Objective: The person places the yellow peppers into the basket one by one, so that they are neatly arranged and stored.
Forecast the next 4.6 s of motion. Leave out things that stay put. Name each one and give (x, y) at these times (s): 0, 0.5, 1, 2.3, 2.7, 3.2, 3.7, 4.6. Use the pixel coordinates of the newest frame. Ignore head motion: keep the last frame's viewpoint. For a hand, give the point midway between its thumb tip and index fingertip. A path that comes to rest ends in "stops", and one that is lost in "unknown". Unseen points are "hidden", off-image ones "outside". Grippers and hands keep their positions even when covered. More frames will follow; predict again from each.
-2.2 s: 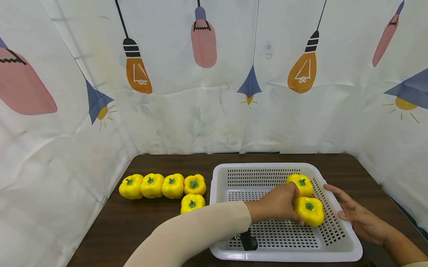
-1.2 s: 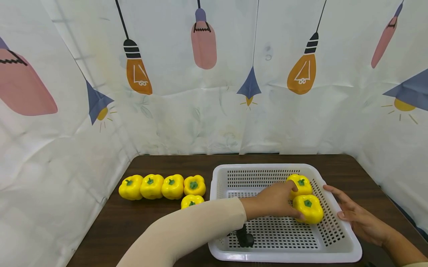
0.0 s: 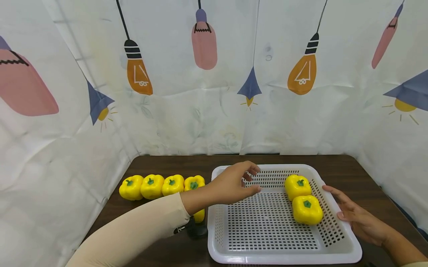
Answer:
yellow bell pepper: (199, 216) (199, 216) (199, 216) (199, 216) (193, 209) (191, 206) (190, 194) (206, 188)
left hand: (255, 182) (219, 180) (196, 189) (182, 209) (182, 209) (179, 206) (175, 195) (194, 188)

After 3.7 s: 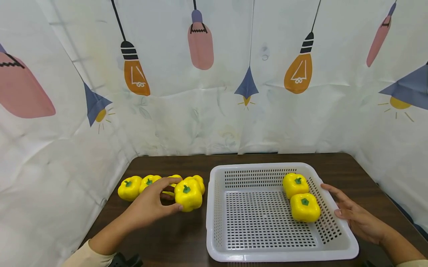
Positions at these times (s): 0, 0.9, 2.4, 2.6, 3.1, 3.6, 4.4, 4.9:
yellow bell pepper: (189, 195) (205, 189) (250, 208) (255, 212) (263, 215) (275, 218) (289, 222) (297, 223)
left hand: (174, 195) (192, 188) (238, 209) (243, 213) (253, 217) (265, 219) (280, 224) (287, 226)

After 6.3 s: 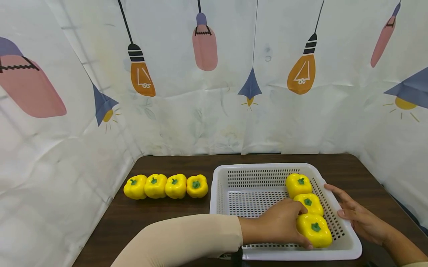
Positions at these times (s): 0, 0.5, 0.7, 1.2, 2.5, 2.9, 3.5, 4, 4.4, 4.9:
left hand: (307, 234) (309, 236) (310, 237) (311, 238) (308, 235) (308, 230) (290, 214) (261, 198) (233, 189) (206, 179)

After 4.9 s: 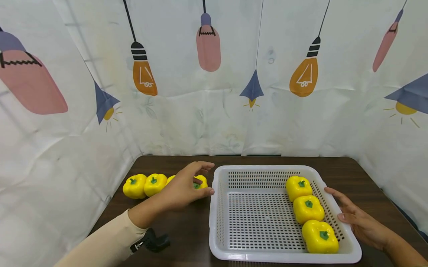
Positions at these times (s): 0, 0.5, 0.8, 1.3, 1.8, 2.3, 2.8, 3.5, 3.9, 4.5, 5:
yellow bell pepper: (134, 186) (134, 186) (134, 186) (134, 186) (134, 186) (134, 186) (134, 186) (134, 185) (133, 179) (141, 168) (155, 167)
left hand: (207, 180) (180, 174) (165, 173) (147, 171) (131, 173) (125, 174) (123, 182) (122, 184) (119, 177) (125, 166) (139, 165)

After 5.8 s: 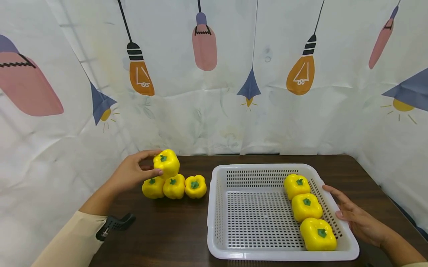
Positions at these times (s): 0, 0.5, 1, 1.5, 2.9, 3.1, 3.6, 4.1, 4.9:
yellow bell pepper: (167, 164) (178, 164) (192, 165) (206, 167) (230, 169) (234, 169) (243, 169) (249, 167) (261, 175)
left hand: (153, 161) (167, 162) (181, 164) (196, 165) (222, 167) (225, 167) (235, 167) (242, 165) (254, 173)

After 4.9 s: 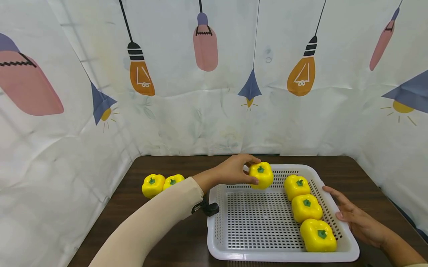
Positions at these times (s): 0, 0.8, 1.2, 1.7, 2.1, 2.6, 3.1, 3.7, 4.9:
yellow bell pepper: (261, 176) (273, 181) (274, 185) (275, 187) stops
left hand: (254, 174) (267, 179) (269, 183) (269, 187) (270, 188) (271, 190) (269, 186) (260, 180) (223, 174)

